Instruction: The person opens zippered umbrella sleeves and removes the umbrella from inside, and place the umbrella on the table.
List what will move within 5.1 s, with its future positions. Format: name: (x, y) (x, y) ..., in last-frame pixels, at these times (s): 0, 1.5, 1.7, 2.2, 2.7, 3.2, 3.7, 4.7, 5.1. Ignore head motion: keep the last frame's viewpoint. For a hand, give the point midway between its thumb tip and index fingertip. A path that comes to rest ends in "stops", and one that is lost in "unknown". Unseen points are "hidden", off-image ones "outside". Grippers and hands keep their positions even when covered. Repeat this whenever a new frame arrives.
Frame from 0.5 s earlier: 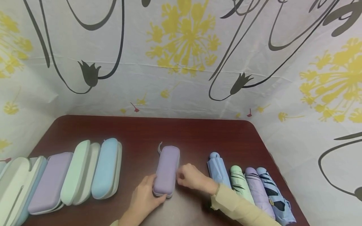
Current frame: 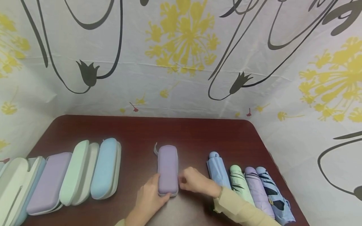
left hand: (167, 184) (165, 154) (161, 155) (158, 157) (158, 158) (156, 163) stops
right hand: (185, 185) (190, 182) (194, 183) (195, 183) (197, 178) (198, 177) (199, 177) (184, 176) (176, 178)

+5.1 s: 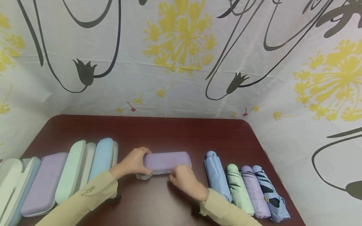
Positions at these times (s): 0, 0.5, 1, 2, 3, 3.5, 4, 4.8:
purple zippered umbrella case: (166, 163) (166, 163) (166, 164) (167, 168) (164, 168) (160, 168) stops
left hand: (154, 163) (154, 163) (155, 163) (162, 148) (168, 160) (156, 162) (155, 165) (154, 164)
right hand: (174, 178) (168, 179) (178, 155) (178, 181) (184, 169) (173, 163) (168, 163) (169, 157)

